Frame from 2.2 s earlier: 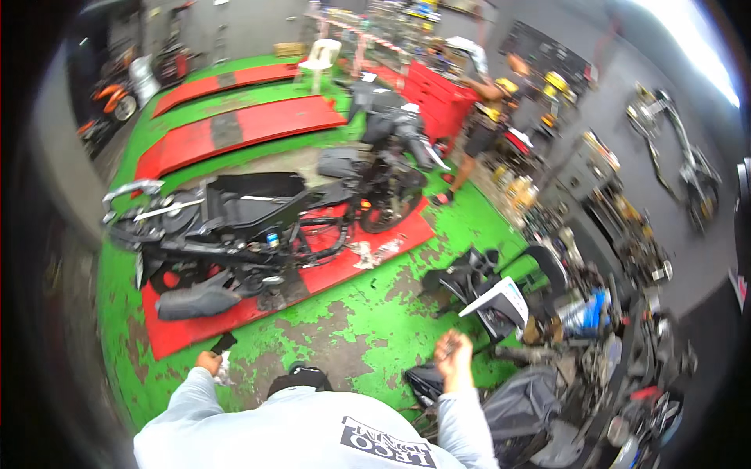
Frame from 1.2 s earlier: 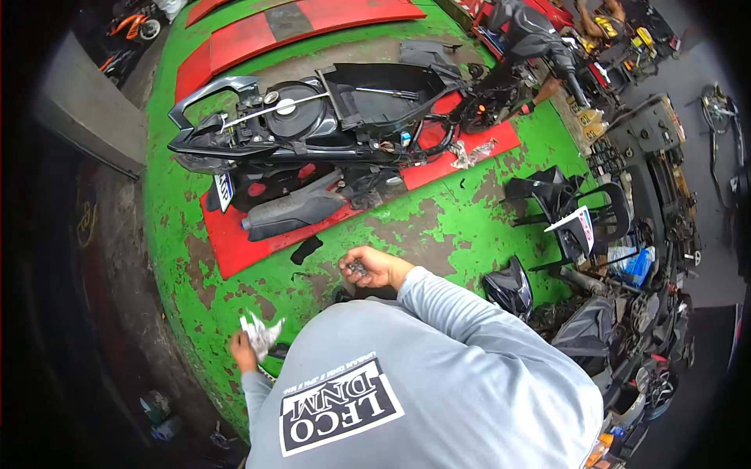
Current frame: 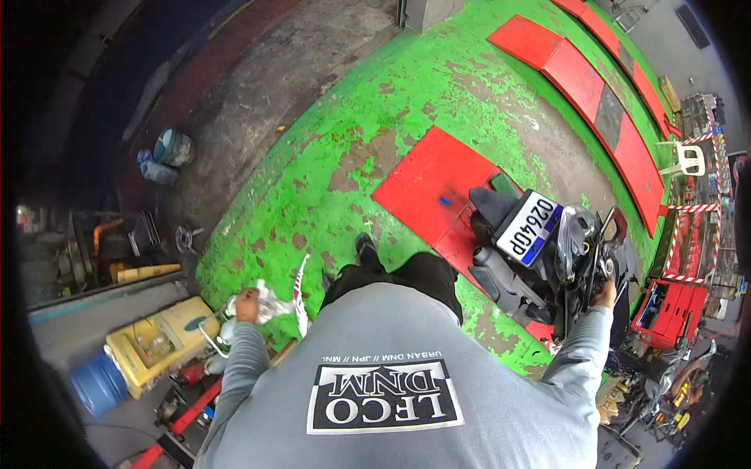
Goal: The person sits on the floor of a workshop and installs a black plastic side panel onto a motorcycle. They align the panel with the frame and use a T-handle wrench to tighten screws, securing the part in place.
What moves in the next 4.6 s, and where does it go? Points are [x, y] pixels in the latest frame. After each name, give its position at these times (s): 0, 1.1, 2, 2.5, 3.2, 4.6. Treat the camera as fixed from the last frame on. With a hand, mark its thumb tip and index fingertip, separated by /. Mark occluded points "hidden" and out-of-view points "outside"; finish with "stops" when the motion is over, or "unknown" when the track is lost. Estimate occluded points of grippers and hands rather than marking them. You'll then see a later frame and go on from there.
metal T-handle wrench: [608, 260] [634, 144] [572, 134] [683, 187] [632, 199] [596, 209]
white rag: [269, 305] hidden [565, 31] [624, 90] [673, 200] [645, 240]
left hand: [255, 289]/[257, 290] [361, 48]/[355, 51] [572, 30]/[570, 30] [627, 83]/[633, 89] [677, 204]/[676, 210] [647, 247]/[645, 248]
right hand: [612, 272]/[604, 278] [645, 138]/[634, 145] [584, 136]/[574, 130] [686, 181]/[679, 178] [641, 209]/[635, 202] [601, 212]/[596, 209]

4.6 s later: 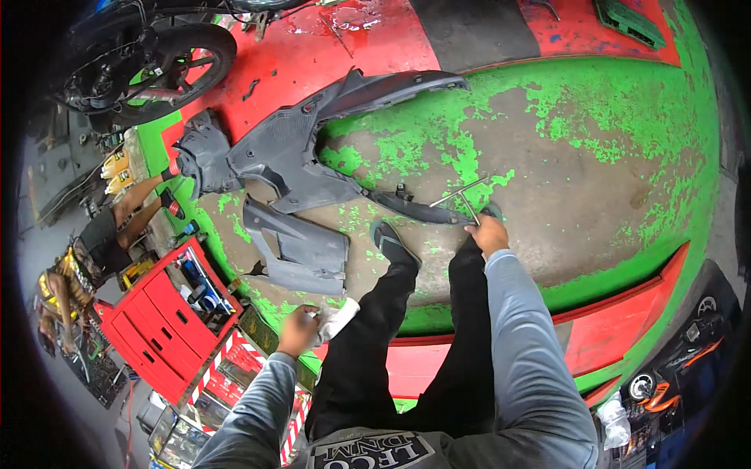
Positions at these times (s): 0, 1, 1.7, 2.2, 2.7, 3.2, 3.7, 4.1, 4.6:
metal T-handle wrench: [476, 222] [187, 445] hidden hidden hidden hidden hidden hidden hidden
white rag: [337, 320] [273, 350] [295, 344] [302, 386] [248, 349] [298, 341] [288, 328] [262, 328] [194, 239]
black plastic floorboard panel: [293, 158] [217, 240] outside hidden hidden outside outside outside outside
left hand: [318, 318]/[317, 310] [255, 343]/[252, 334] [285, 319]/[286, 306] [305, 350]/[323, 332] [225, 305]/[238, 284] [260, 315]/[273, 305] [243, 304]/[259, 290] [219, 294]/[235, 285] [181, 213]/[192, 201]
right hand: [467, 229]/[476, 220] [194, 427]/[215, 423] unknown

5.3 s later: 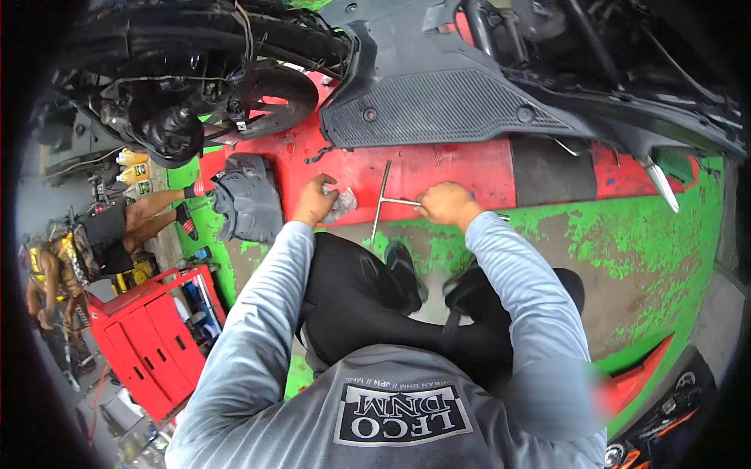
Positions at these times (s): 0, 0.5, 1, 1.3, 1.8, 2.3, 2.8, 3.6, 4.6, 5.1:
metal T-handle wrench: [434, 208] [428, 187] stops
white rag: [340, 204] [329, 181] [328, 186] stops
left hand: [336, 193]/[332, 180] [381, 190]/[369, 167] [375, 179]/[366, 164] [362, 158]/[341, 136] [350, 114]/[333, 101] [350, 123]/[334, 107] stops
right hand: [423, 211]/[428, 206] [417, 185]/[425, 177] [402, 176]/[404, 168] [407, 186]/[401, 175] [497, 139]/[480, 147] [569, 121]/[559, 131] [565, 121]/[558, 129] [571, 123]/[561, 131] stops

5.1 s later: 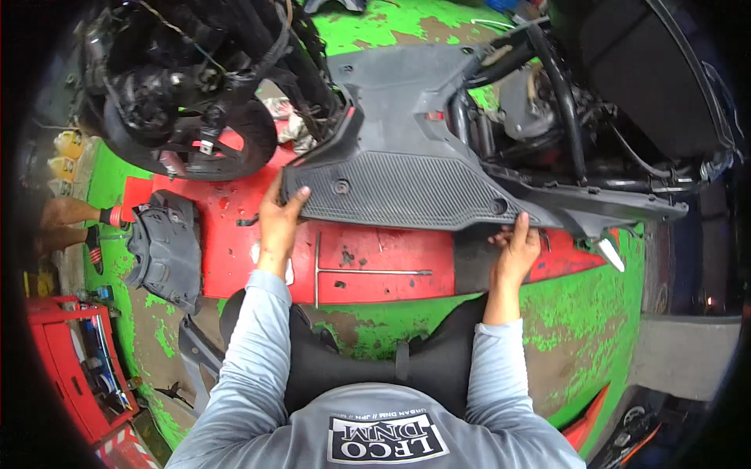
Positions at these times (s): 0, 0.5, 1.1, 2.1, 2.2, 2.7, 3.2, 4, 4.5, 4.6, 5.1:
small metal bolt: hidden hidden hidden hidden hidden hidden [345, 248] [343, 186] stops
small metal bolt: hidden hidden hidden hidden hidden [366, 265] [368, 262] [487, 255] [498, 251] [501, 233] [495, 203]
left hand: [306, 188]/[291, 169] [303, 190]/[285, 170] [304, 189]/[287, 170] [308, 189]/[291, 166] [299, 181]/[288, 165] [346, 254]/[341, 245] [349, 260]/[344, 249] [339, 196]/[336, 181] [341, 187]/[341, 178] stops
right hand: [525, 215]/[514, 220] [524, 213]/[511, 221] [529, 214]/[515, 224] [536, 214]/[516, 222] [545, 226]/[513, 228] [368, 266]/[370, 259] [366, 263]/[370, 259] [490, 263]/[494, 253] [503, 258]/[509, 250] [506, 239]/[511, 231] [507, 204]/[504, 203]

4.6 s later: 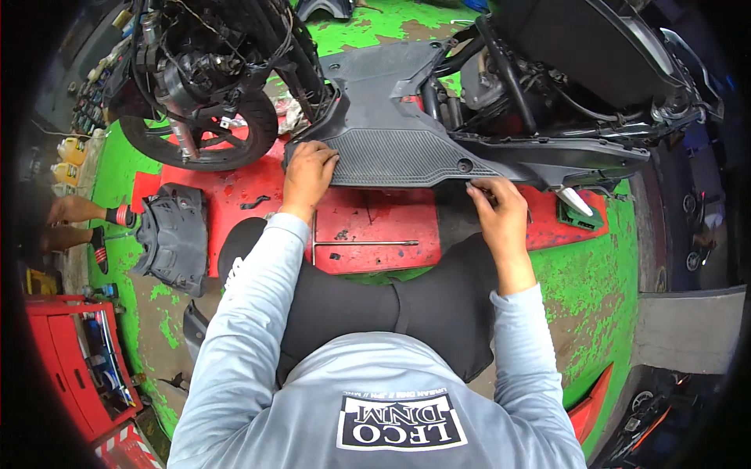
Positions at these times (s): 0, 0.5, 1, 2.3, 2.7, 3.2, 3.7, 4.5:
small metal bolt: [469, 185] [466, 166] [467, 160] [469, 164] stops
right hand: [474, 190]/[478, 183] [476, 166]/[474, 166] [478, 165]/[473, 164] [471, 168]/[477, 167] [474, 167]/[479, 165] [469, 165]/[481, 165] [470, 163]/[482, 164] [373, 253]/[371, 233]

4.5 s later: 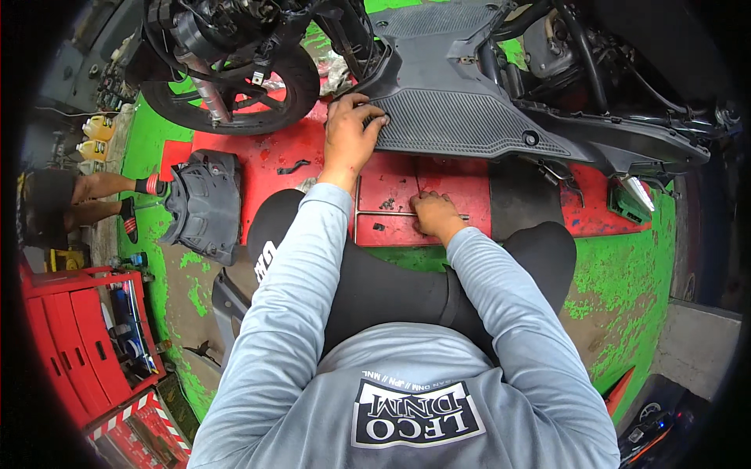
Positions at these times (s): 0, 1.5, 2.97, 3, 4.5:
small metal bolt: hidden [424, 105] [379, 10] [379, 11] [388, 11]
left hand: [382, 121]/[378, 111] [385, 125]/[384, 116] [387, 129]/[372, 100] stops
right hand: [418, 225]/[418, 204] [435, 120]/[430, 111] [391, 23]/[384, 23] [390, 22]/[384, 22] [380, 24]/[394, 24]

